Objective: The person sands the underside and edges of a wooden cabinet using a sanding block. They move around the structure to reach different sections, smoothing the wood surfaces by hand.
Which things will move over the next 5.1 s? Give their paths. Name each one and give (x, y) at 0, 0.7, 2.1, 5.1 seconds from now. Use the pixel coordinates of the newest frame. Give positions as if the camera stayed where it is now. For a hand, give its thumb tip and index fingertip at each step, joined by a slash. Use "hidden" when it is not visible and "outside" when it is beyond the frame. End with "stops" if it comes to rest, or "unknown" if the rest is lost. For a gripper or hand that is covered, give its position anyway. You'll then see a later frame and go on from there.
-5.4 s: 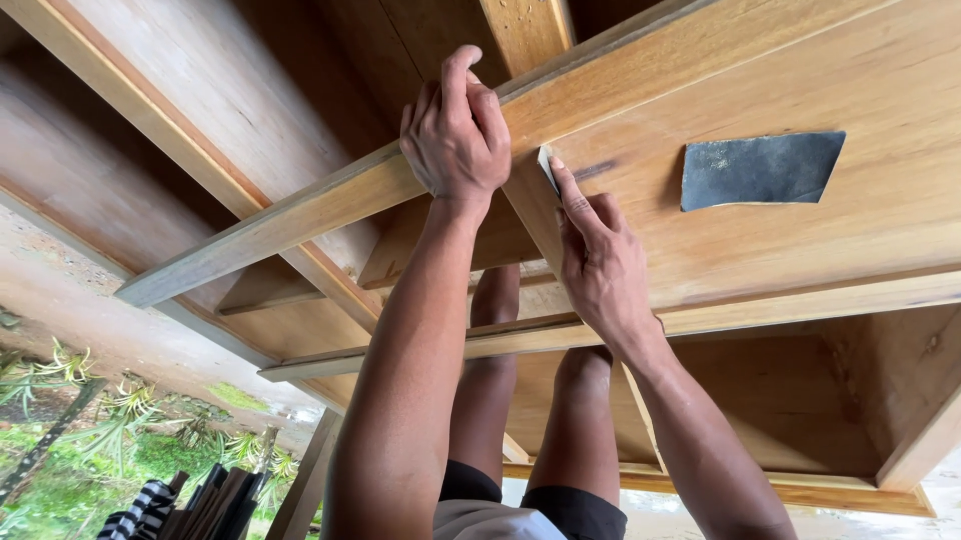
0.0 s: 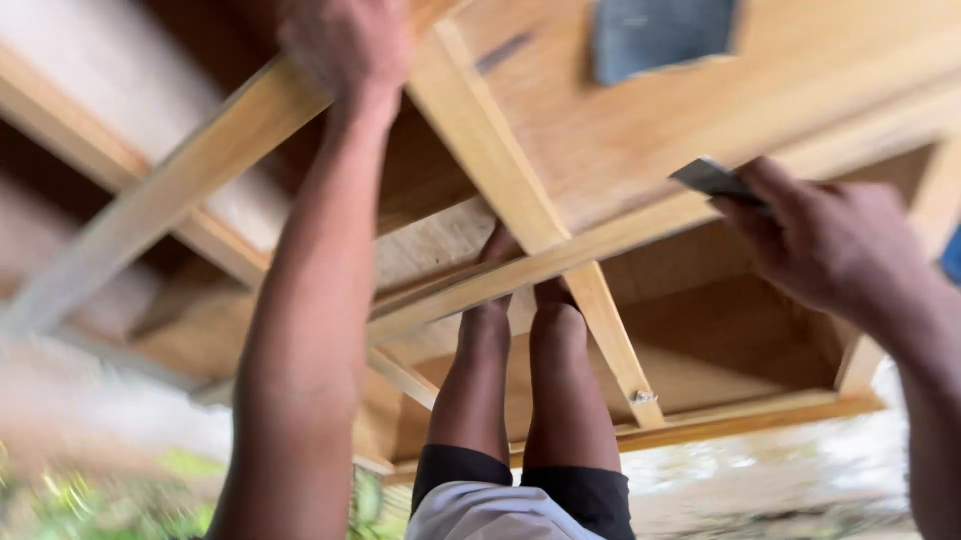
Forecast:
dark gray sandpaper piece: (664, 33) (664, 33) (664, 33) (478, 29)
metal scraper with brown handle: (743, 195) (867, 470) hidden hidden
left hand: outside/(371, 3) outside outside outside
right hand: (733, 209)/(742, 179) (895, 420)/(872, 443) (717, 225)/(709, 225) (471, 43)/(431, 27)

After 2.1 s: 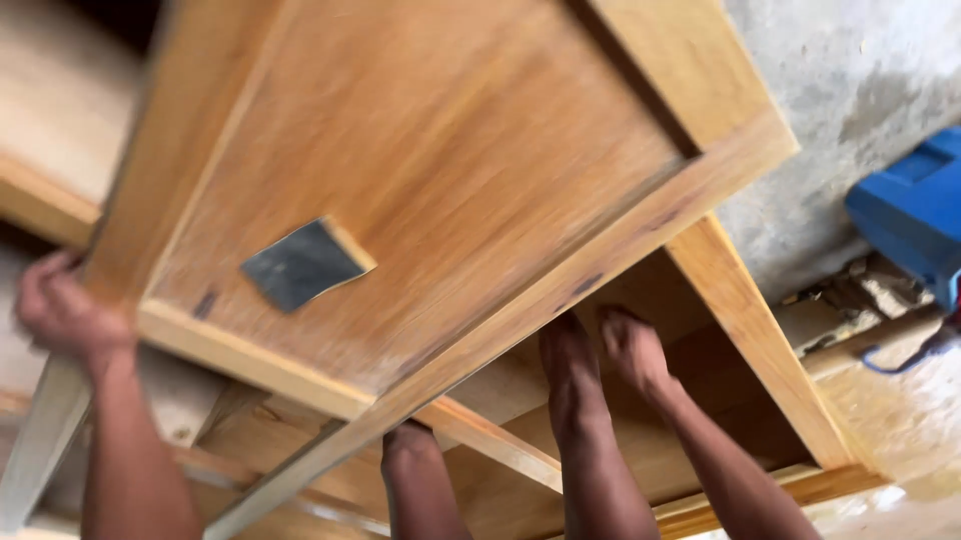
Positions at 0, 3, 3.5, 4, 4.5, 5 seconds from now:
dark gray sandpaper piece: (306, 264) (171, 287) (172, 281) (214, 243) (271, 223) (268, 229)
left hand: (54, 266)/(71, 250) (49, 253)/(78, 274) (28, 268)/(48, 282) (24, 269)/(48, 283) (26, 269)/(60, 285) (16, 269)/(32, 285)
right hand: (604, 324)/(598, 324) (183, 290)/(136, 292) (181, 280)/(140, 291) (222, 242)/(190, 257) (281, 222)/(244, 231) (259, 245)/(265, 243)

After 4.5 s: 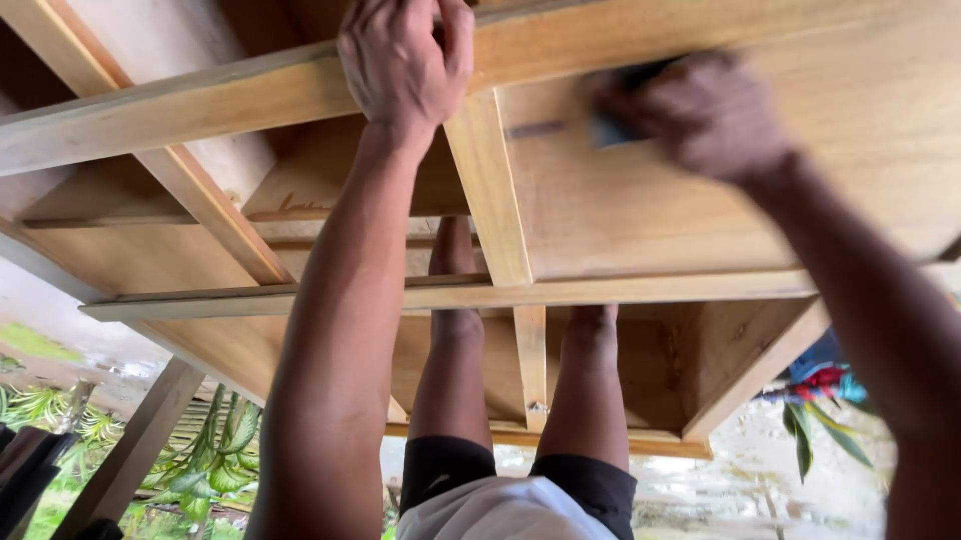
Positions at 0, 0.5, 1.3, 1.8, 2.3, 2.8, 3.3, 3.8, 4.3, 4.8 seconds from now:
dark gray sandpaper piece: (638, 102) (624, 102) (741, 88) (832, 63) outside outside outside (626, 97) (673, 80) (664, 83)
left hand: outside/(445, 31) outside/(429, 12) outside/(425, 26) outside outside outside outside (585, 118)/(657, 115) (625, 96)/(713, 97) unknown
right hand: (642, 105)/(599, 88) (609, 113)/(591, 106) (719, 85)/(680, 79) (807, 51)/(793, 36) (939, 89)/(940, 27) outside outside outside outside outside

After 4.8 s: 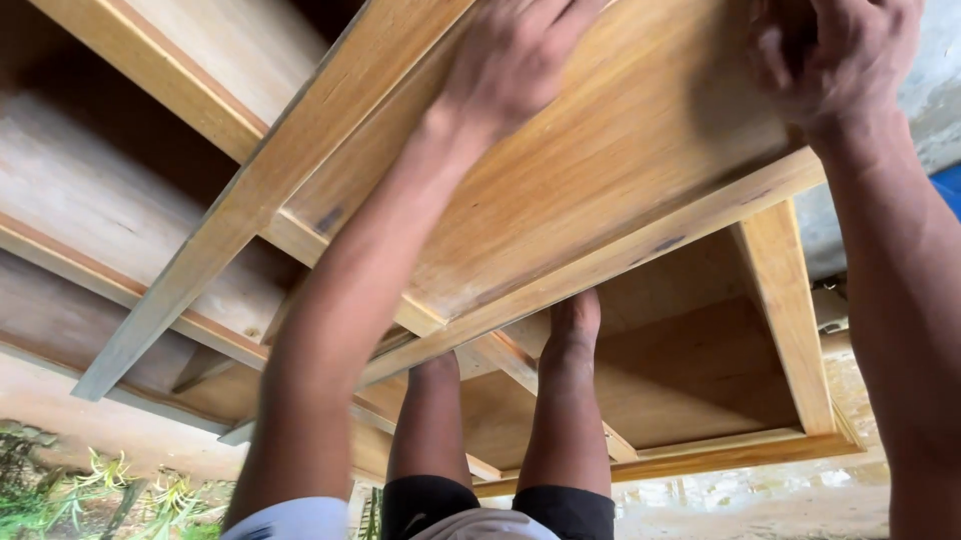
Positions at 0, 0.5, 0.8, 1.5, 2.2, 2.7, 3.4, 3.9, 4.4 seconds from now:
dark gray sandpaper piece: (382, 158) (375, 164) (372, 168) (349, 191) (499, 52) (536, 21) outside outside outside
right hand: (779, 39)/(770, 19) (768, 18)/outside (773, 11)/outside (768, 13)/outside (765, 20)/outside (775, 14)/outside (766, 16)/outside (769, 20)/outside (785, 9)/outside

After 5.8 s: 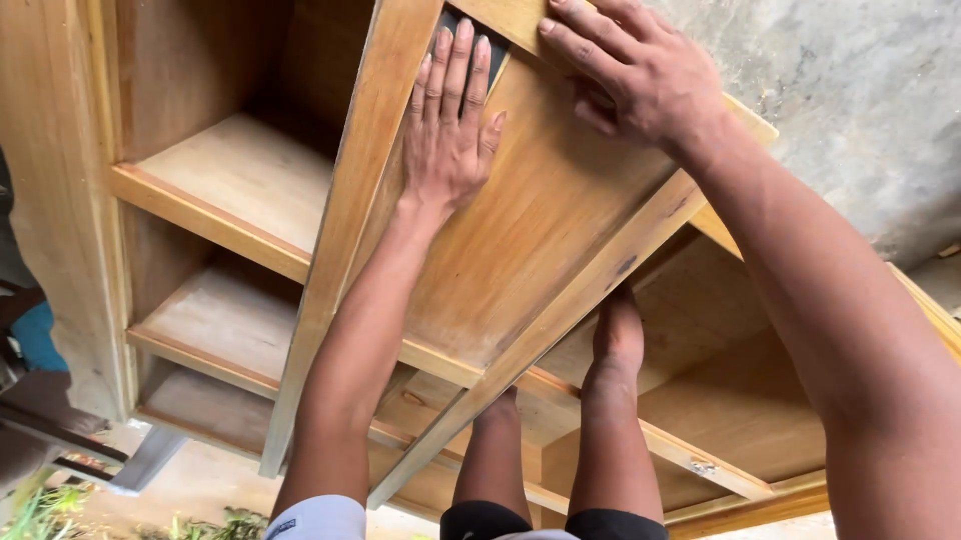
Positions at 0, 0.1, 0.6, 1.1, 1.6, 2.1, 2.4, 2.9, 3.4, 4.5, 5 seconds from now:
dark gray sandpaper piece: (470, 57) (451, 105) (462, 61) (475, 60) (480, 72) (477, 113) (421, 242) (450, 198) (485, 179) (473, 217) (542, 137)
left hand: (494, 122)/(479, 60) (478, 160)/(462, 102) (502, 150)/(465, 79) (533, 145)/(488, 67) (539, 157)/(497, 71) (535, 181)/(493, 109) (470, 272)/(440, 224) (495, 247)/(472, 188) (525, 236)/(508, 172) (516, 263)/(498, 207) (579, 210)/(561, 142)
right hand: (572, 93)/(544, 25) (572, 92)/(545, 25) (570, 100)/(540, 29) (578, 95)/(544, 25) (580, 82)/(538, 32) (567, 97)/(539, 31) (571, 62)/outside (591, 44)/outside (596, 55)/outside (585, 54)/outside (581, 66)/outside

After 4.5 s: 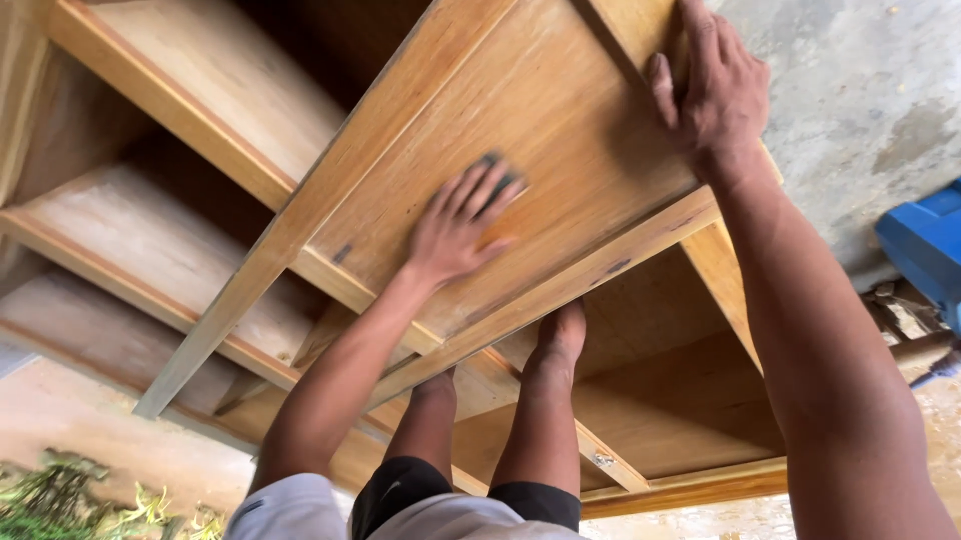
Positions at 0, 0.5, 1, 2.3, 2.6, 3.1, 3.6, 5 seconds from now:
dark gray sandpaper piece: (488, 186) (586, 127) (599, 142) (569, 229) (565, 236) (627, 192) (594, 228) (650, 183)
left hand: (517, 242)/(517, 183) (597, 206)/(602, 137) (621, 209)/(638, 141) (579, 274)/(601, 237) (565, 282)/(590, 242) (622, 258)/(654, 203) (599, 289)/(620, 230) (642, 255)/(667, 195)

